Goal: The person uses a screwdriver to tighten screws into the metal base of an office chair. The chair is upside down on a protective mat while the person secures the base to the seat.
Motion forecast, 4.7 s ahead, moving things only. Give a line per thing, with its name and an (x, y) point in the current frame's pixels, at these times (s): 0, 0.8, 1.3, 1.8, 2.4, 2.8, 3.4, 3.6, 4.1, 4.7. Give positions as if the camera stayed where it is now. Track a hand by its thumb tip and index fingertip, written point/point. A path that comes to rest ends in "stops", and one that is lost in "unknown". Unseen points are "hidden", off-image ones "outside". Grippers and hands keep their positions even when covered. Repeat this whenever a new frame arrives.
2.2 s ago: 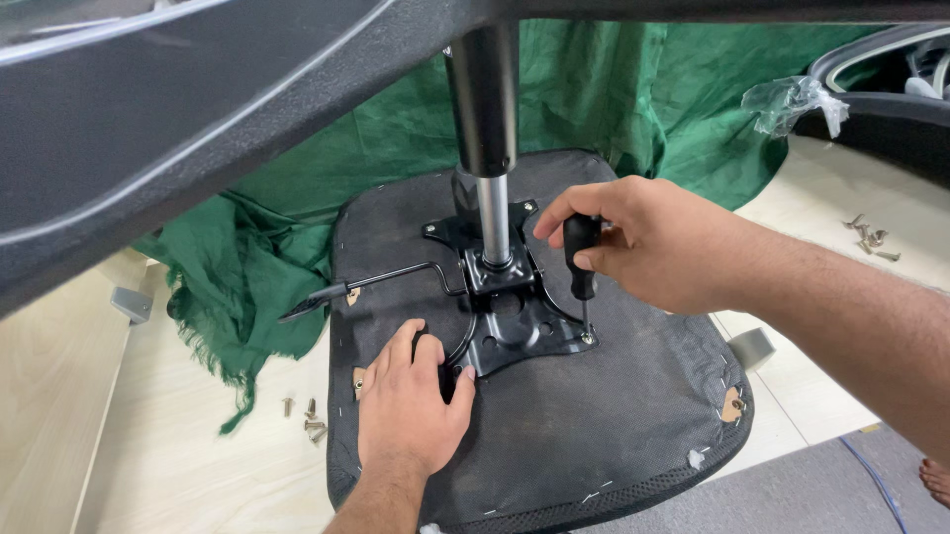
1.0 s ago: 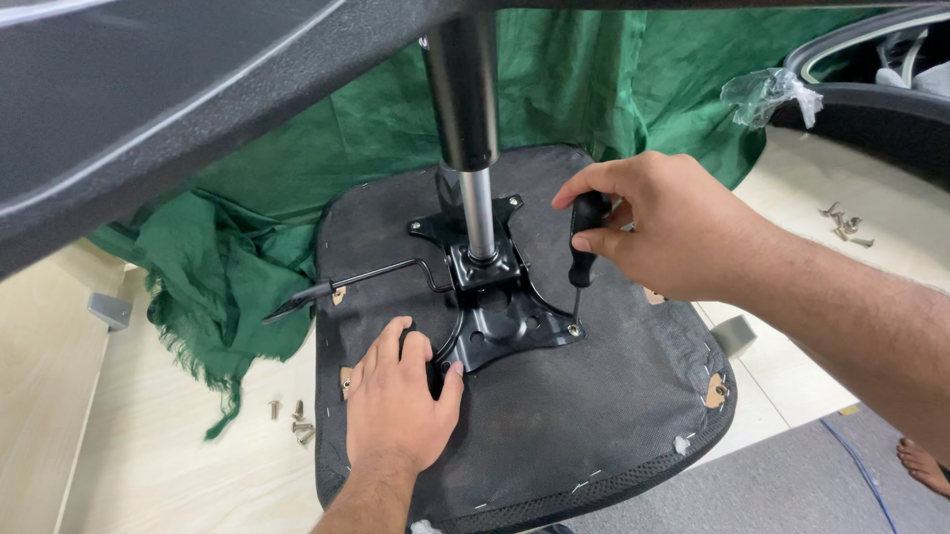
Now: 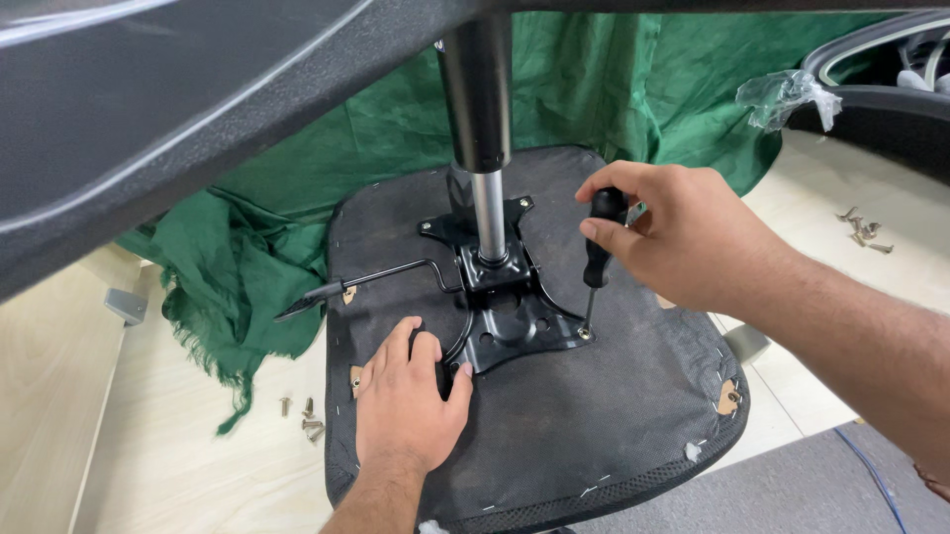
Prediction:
right hand: (597, 238)/(596, 210) (609, 246)/(618, 209) (608, 266)/(599, 224) (606, 249)/(582, 218) (593, 255)/(600, 226) (586, 253)/(572, 226) (579, 237)/(584, 209) (577, 238)/(581, 212) (602, 242)/(579, 200) (585, 240)/(590, 207)

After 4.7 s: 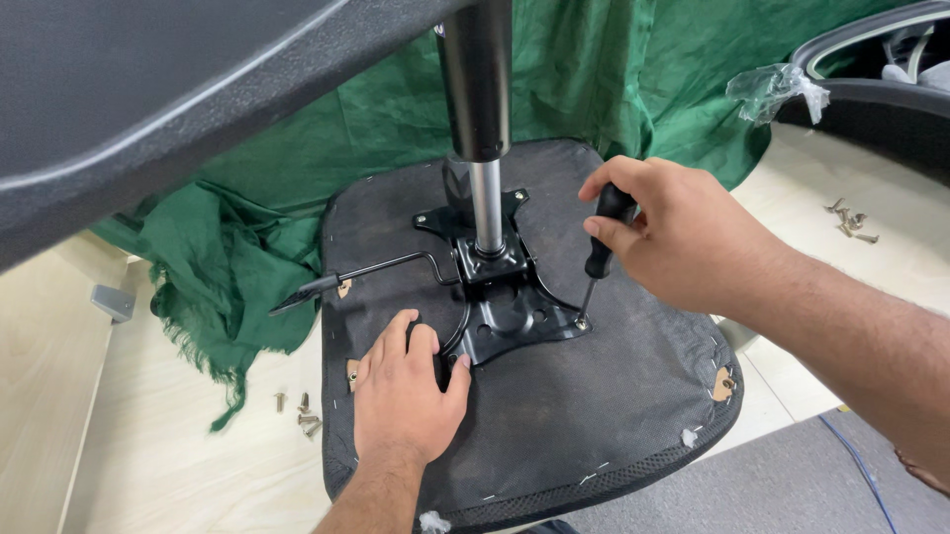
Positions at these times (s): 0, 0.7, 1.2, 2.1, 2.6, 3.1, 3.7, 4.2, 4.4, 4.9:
right hand: (584, 230)/(588, 198) (606, 232)/(586, 190) (580, 224)/(568, 183) (570, 225)/(568, 199) (593, 222)/(578, 175) (586, 236)/(579, 201) (591, 229)/(600, 198) (603, 239)/(604, 206) (583, 238)/(580, 204) (619, 245)/(588, 222)

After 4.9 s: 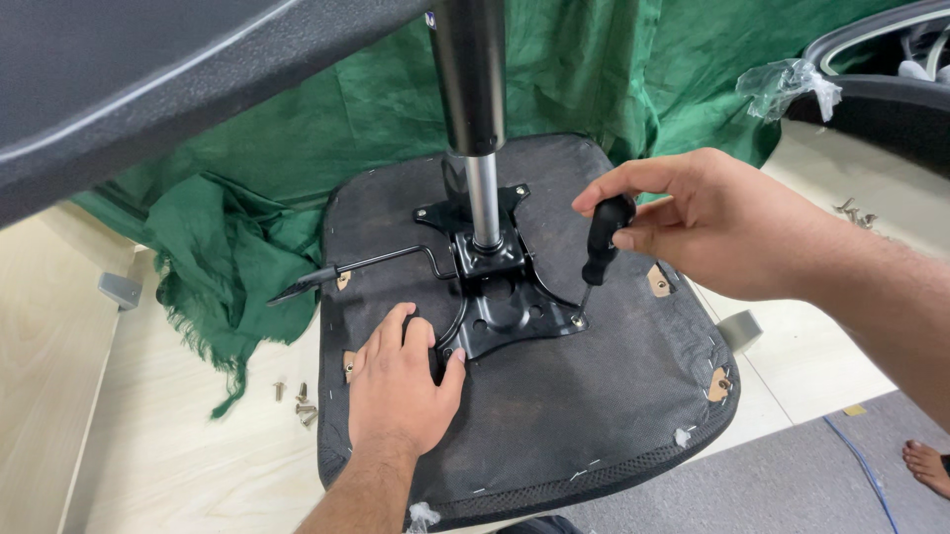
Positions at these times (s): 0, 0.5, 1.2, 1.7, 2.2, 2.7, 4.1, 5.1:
right hand: (616, 241)/(586, 217) (605, 236)/(595, 197) (598, 253)/(588, 214) (604, 249)/(591, 213) (605, 257)/(586, 224) (596, 252)/(591, 227) (614, 243)/(601, 214) (597, 223)/(591, 191)

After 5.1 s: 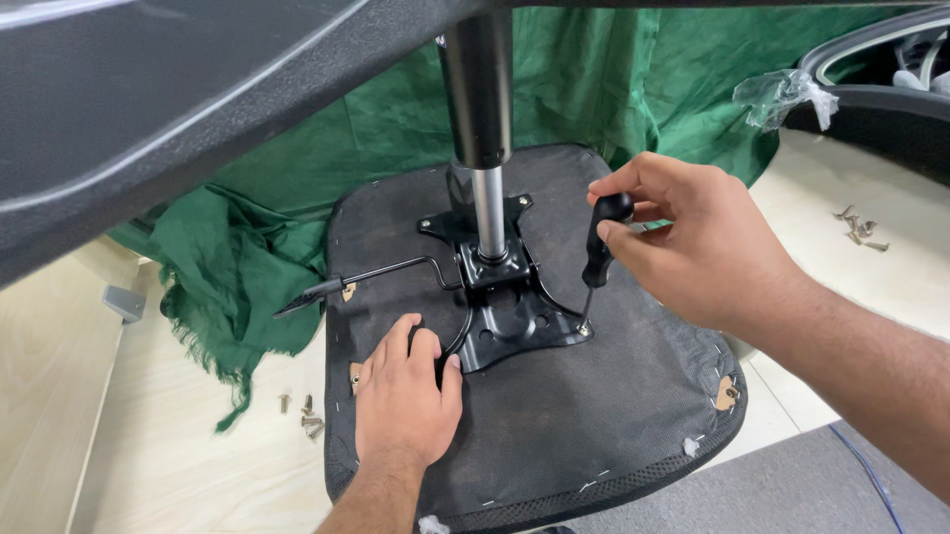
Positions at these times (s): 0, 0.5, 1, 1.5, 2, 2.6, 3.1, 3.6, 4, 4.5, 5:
right hand: (602, 233)/(596, 202) (589, 228)/(586, 206) (588, 231)/(583, 204) (611, 229)/(608, 203) (587, 238)/(586, 219) (600, 234)/(596, 204) (609, 222)/(596, 199) (619, 216)/(615, 183) (620, 222)/(631, 195) (609, 227)/(633, 206) (604, 237)/(614, 231)

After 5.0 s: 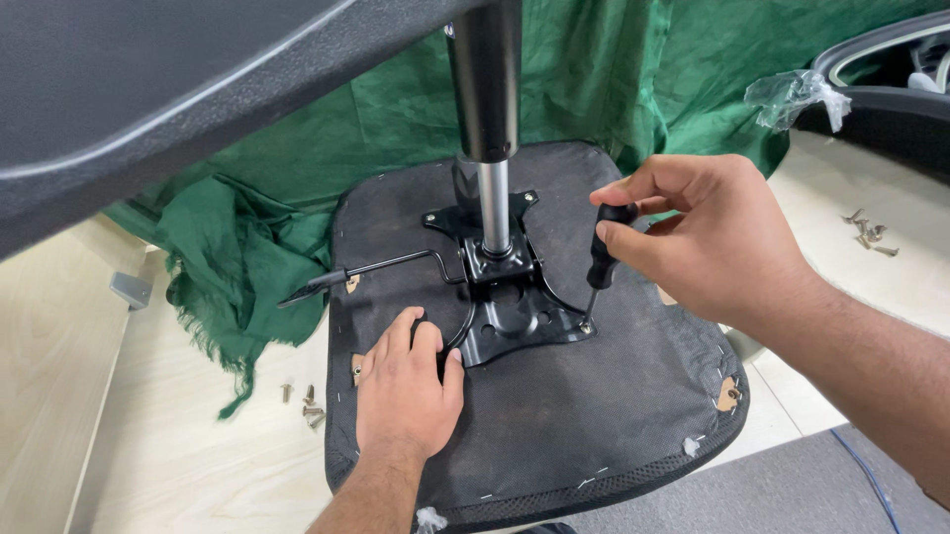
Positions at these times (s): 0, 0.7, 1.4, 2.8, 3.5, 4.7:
right hand: (609, 233)/(619, 227) (615, 228)/(612, 213) (627, 237)/(604, 212) (597, 251)/(596, 220) (584, 250)/(580, 211) (607, 224)/(591, 200)

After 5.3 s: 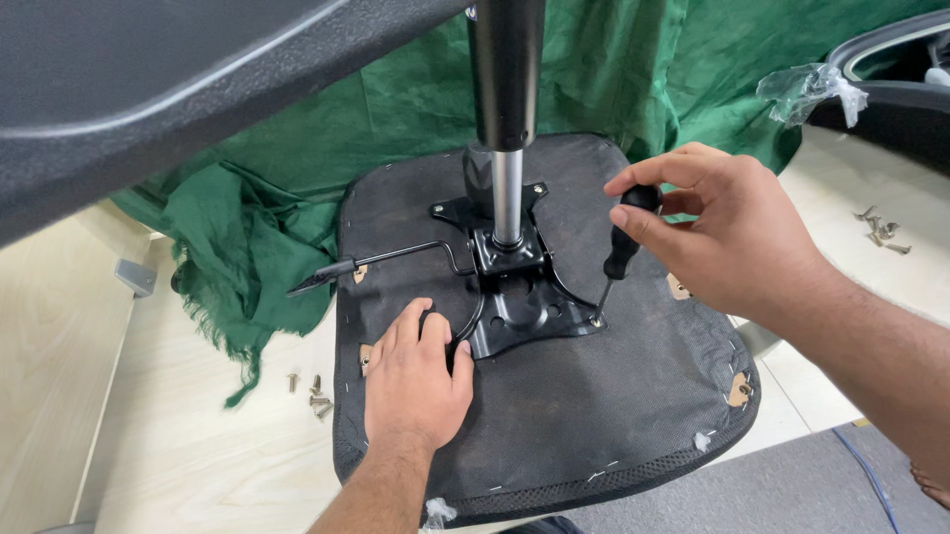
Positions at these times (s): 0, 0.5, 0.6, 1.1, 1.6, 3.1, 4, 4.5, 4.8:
left hand: (462, 348)/(442, 343) (462, 347)/(441, 342) (461, 348)/(443, 339) (462, 348)/(444, 340) (462, 348)/(443, 340) (461, 347)/(443, 341) (460, 348)/(443, 314) (461, 349)/(439, 296) (461, 351)/(440, 298)
right hand: (619, 225)/(614, 204) (652, 216)/(628, 196) (658, 227)/(620, 201) (626, 224)/(602, 195) (609, 235)/(596, 204) (635, 213)/(613, 192) (593, 215)/(597, 184) (607, 222)/(602, 197) (615, 224)/(605, 200)

